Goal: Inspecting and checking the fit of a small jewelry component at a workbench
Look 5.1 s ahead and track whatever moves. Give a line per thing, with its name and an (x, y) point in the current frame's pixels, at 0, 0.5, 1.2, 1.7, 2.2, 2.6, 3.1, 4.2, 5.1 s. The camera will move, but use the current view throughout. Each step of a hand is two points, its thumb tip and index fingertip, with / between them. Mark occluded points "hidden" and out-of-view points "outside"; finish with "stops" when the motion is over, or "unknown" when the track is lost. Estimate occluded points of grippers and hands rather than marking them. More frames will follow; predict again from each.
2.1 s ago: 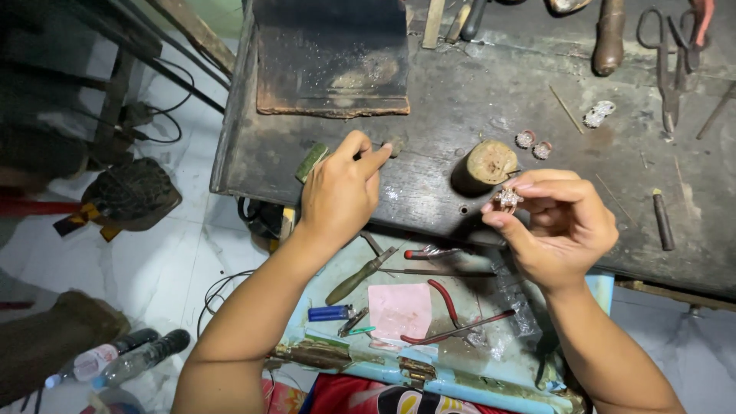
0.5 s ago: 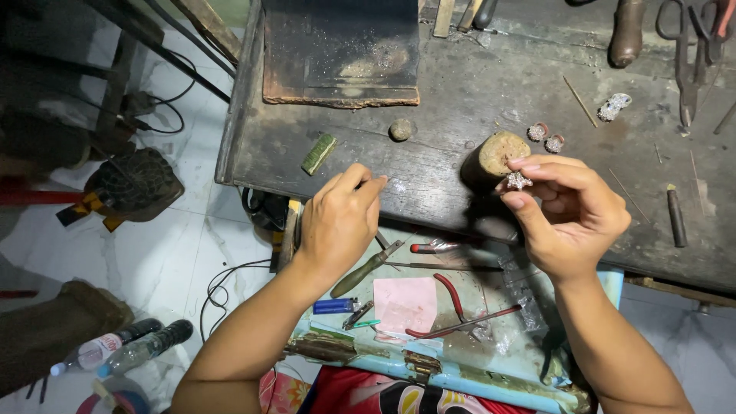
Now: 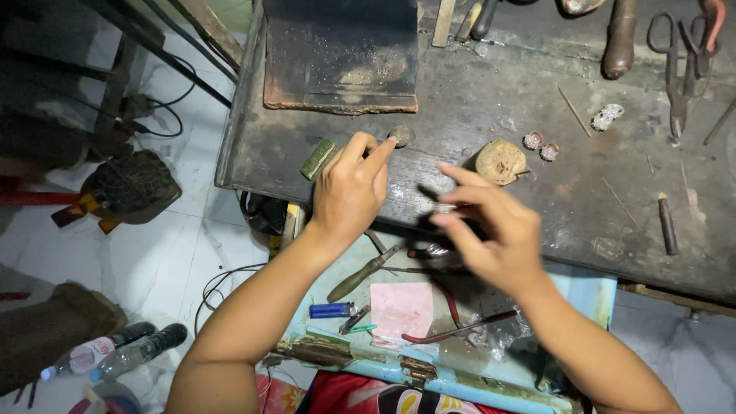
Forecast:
small ornate silver jewelry piece: (444, 208) (408, 170) (462, 202) (466, 198) (467, 201) (469, 200) (477, 203) (516, 220) (514, 218)
left hand: (379, 154)/(393, 144) (374, 158)/(393, 145) (372, 193)/(383, 188) (370, 191)/(379, 189) (368, 190)/(379, 186) (370, 188)/(379, 187) (370, 190)/(379, 187) (474, 221)/(511, 209) (477, 222)/(508, 207)
right hand: (436, 213)/(446, 200) (402, 174)/(410, 165) (457, 212)/(469, 197) (464, 208)/(473, 194) (463, 210)/(473, 194) (465, 209)/(474, 193) (476, 212)/(486, 195) (507, 230)/(532, 217) (505, 224)/(525, 215)

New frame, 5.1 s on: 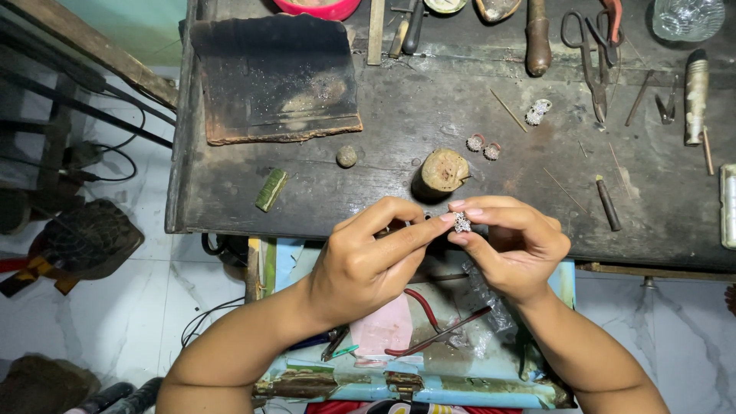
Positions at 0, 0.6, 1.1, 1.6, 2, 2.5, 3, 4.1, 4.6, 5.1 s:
small ornate silver jewelry piece: (461, 223) (457, 223) (454, 228) (451, 223) (461, 224) (460, 228) (462, 230) (462, 231) (400, 226) (357, 185)
left hand: (424, 234)/(447, 217) (423, 232)/(444, 217) (421, 231)/(444, 227) (420, 228)/(439, 226) (424, 230)/(445, 219) (426, 236)/(441, 228) (424, 244)/(445, 230) (428, 233)/(443, 232) (329, 176)/(339, 165) (325, 179)/(338, 169)
right hand: (454, 231)/(471, 219) (451, 230)/(464, 219) (451, 230)/(463, 222) (448, 227)/(459, 222) (458, 234)/(472, 220) (455, 241)/(471, 221) (458, 239)/(472, 226) (459, 236)/(473, 226) (400, 235)/(405, 221) (355, 193)/(356, 183)

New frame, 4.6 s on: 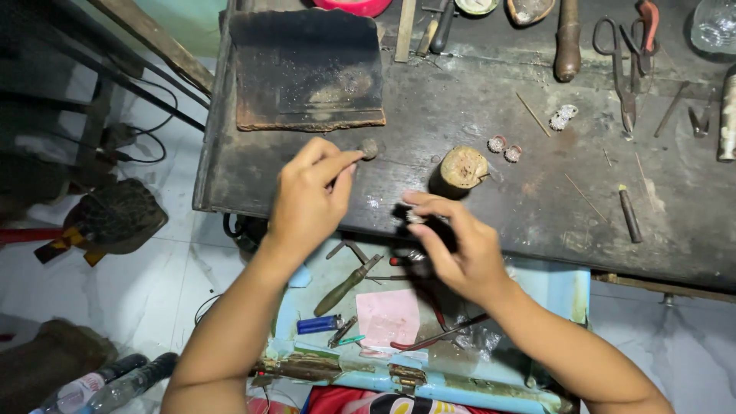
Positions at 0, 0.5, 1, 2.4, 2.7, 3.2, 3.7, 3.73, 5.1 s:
small ornate silver jewelry piece: (415, 217) (376, 175) (402, 217) (439, 195) (444, 193) (446, 194) (446, 195) (445, 195) (487, 201)
left hand: (350, 165)/(361, 155) (346, 168)/(359, 159) (346, 206)/(360, 200) (341, 199)/(353, 195) (345, 197)/(355, 194) (347, 195)/(354, 194) (345, 198)/(356, 195) (346, 198)/(356, 195) (428, 204)/(454, 194)
right hand: (415, 226)/(420, 213) (374, 183)/(375, 173) (404, 222)/(405, 209) (443, 201)/(447, 187) (447, 200)/(448, 181) (445, 205)/(450, 185) (444, 205)/(449, 185) (444, 205)/(449, 185) (474, 213)/(493, 192)

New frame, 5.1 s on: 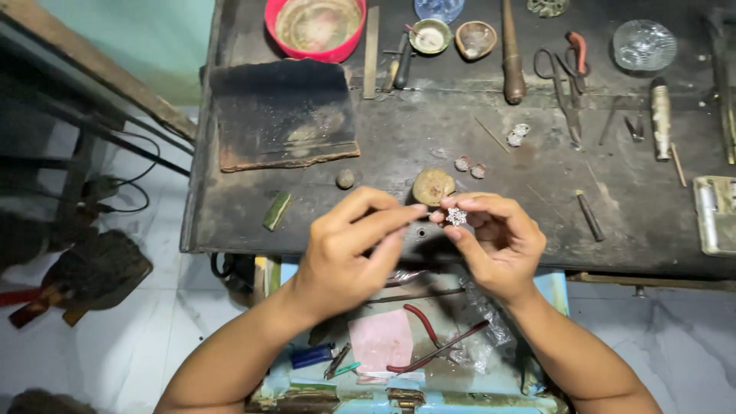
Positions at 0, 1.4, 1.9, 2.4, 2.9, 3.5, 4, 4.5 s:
small ornate silver jewelry piece: (455, 216) (454, 228) (450, 228) (447, 232) (451, 236) (452, 236) stops
left hand: (400, 223)/(421, 212) (418, 231)/(440, 224) (413, 231)/(434, 228) (415, 234)/(432, 235) (417, 234)/(436, 234) (415, 235)/(436, 235) (417, 243)/(435, 236) (415, 248)/(438, 235)
right hand: (446, 228)/(460, 208) (446, 238)/(464, 224) (442, 237)/(459, 225) (444, 228)/(452, 239) (446, 231)/(454, 242) (443, 248)/(455, 237) stops

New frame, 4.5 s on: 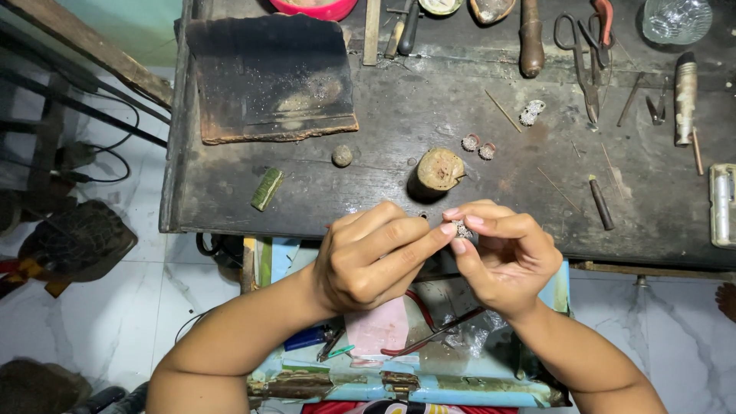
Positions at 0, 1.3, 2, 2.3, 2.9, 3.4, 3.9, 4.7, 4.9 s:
small ornate silver jewelry piece: (463, 231) (459, 225) (464, 224) (468, 218) (375, 211) (356, 192) (429, 213) (437, 209) (437, 208)
left hand: (427, 244)/(452, 229) (432, 227)/(445, 230) (429, 217)/(441, 203) (351, 161)/(367, 149) (323, 175)/(336, 161) (317, 183)/(334, 167) (326, 219)/(338, 213) (323, 214)/(334, 208) (321, 211)/(331, 209)
right hand: (453, 239)/(470, 226) (450, 234)/(466, 222) (455, 233)/(477, 222) (455, 226)/(481, 215) (367, 215)/(374, 205) (351, 199)/(358, 190) (428, 218)/(438, 206) (432, 215)/(443, 202) (431, 217)/(443, 201)

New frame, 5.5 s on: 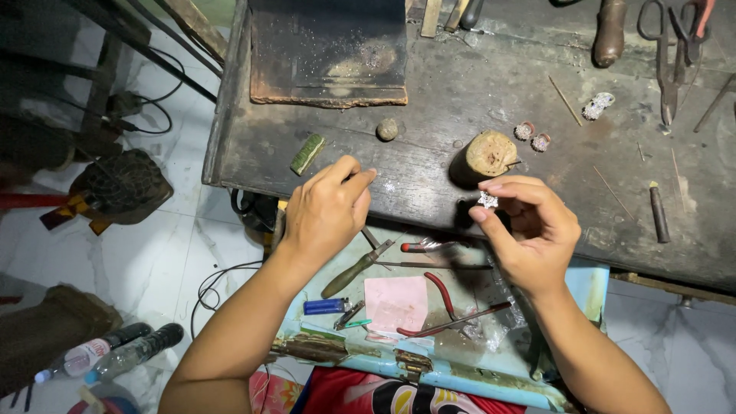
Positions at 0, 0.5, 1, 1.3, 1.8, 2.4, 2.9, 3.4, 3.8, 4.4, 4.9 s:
small ornate silver jewelry piece: (486, 200) (488, 198) (487, 201) (484, 198) (483, 199) (483, 198) (481, 199) (480, 204) (509, 206) (502, 218) (501, 219)
left hand: (365, 181)/(372, 180) (367, 182)/(373, 180) (368, 182)/(375, 179) (367, 181)/(374, 178) (365, 182)/(374, 180) (368, 189)/(377, 191) (371, 191)/(373, 194) (371, 189)/(381, 187) (484, 207)/(511, 199) (473, 216)/(501, 214) (470, 217)/(497, 216)
right hand: (475, 205)/(494, 191) (477, 205)/(494, 191) (474, 203)/(492, 191) (477, 207)/(496, 186) (476, 204)/(492, 189) (475, 204)/(490, 188) (474, 206)/(490, 189) (472, 211)/(489, 192) (500, 216)/(523, 198) (488, 227)/(516, 213) (487, 225)/(514, 216)

